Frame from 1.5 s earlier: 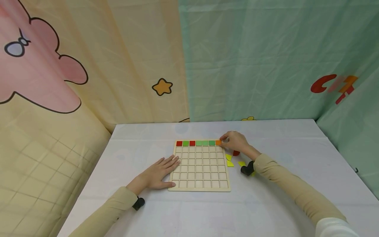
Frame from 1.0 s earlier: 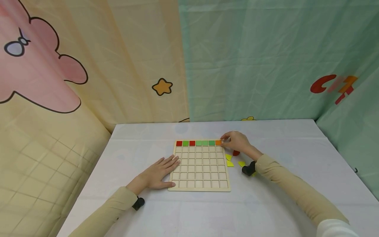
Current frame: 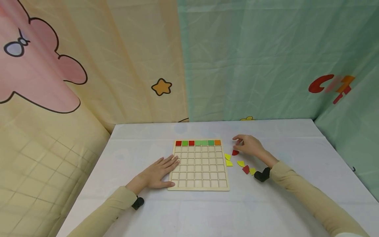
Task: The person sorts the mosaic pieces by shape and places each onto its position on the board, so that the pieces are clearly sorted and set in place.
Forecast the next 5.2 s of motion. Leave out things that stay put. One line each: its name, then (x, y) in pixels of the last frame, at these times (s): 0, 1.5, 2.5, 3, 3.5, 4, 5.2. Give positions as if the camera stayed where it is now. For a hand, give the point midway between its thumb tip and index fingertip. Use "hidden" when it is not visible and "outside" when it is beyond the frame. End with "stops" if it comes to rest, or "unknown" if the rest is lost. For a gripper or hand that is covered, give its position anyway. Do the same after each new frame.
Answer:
red quarter-circle mosaic piece: (235, 153) (233, 154) (233, 155) (233, 153) (231, 150) (226, 148) (207, 149)
right hand: (232, 145) (234, 156) (235, 157) (235, 155) (233, 152) (228, 150) (208, 151)

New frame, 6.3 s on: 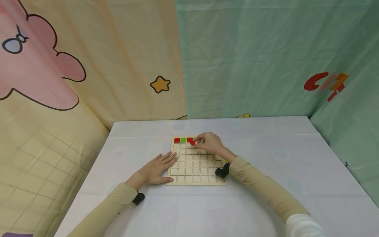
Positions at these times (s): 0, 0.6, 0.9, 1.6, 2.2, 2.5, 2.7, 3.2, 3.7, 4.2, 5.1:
red quarter-circle mosaic piece: (192, 143) (186, 143) (183, 143) (178, 143) stops
right hand: (192, 144) (186, 145) (183, 145) (178, 145) (177, 146) (177, 146) (177, 146) (177, 146) (178, 145) (183, 143) (198, 144)

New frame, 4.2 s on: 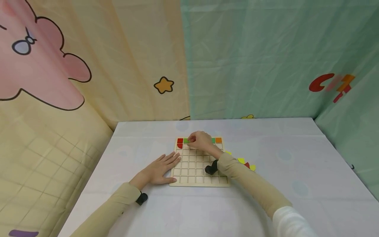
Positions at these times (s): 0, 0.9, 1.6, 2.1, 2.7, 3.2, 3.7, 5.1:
right hand: (186, 143) (201, 144) (216, 144) (226, 146) (237, 152) (241, 158) (243, 165) (244, 172)

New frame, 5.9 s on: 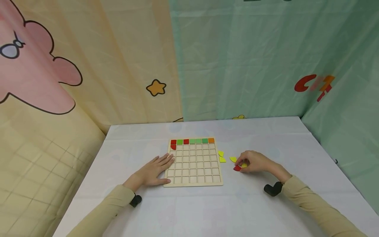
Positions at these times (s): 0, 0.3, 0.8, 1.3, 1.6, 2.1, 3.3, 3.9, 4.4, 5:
red quarter-circle mosaic piece: (237, 169) (235, 167) (234, 167) (234, 167) (232, 164) (225, 161) (203, 153) (193, 151) (188, 150) (183, 148)
right hand: (238, 170) (236, 170) (236, 170) (235, 169) (233, 167) (226, 163) (203, 156) (194, 154) (187, 152) (182, 150)

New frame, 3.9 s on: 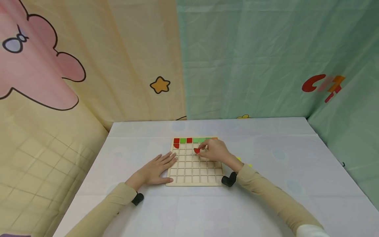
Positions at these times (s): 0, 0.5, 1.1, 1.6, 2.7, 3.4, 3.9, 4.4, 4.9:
red quarter-circle mosaic piece: (197, 151) (191, 149) (186, 148) (184, 146) stops
right hand: (197, 153) (191, 152) (185, 149) (183, 148) (182, 147) (182, 146) (183, 146) (185, 145) (190, 145)

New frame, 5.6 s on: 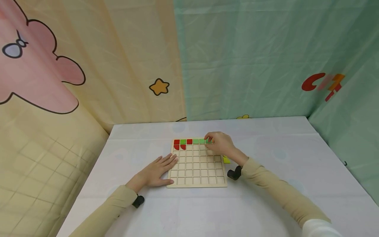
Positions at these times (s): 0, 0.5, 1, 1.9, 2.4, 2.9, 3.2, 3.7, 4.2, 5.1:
right hand: (204, 144) (218, 144) (226, 147) (237, 154) (240, 160) (240, 163) stops

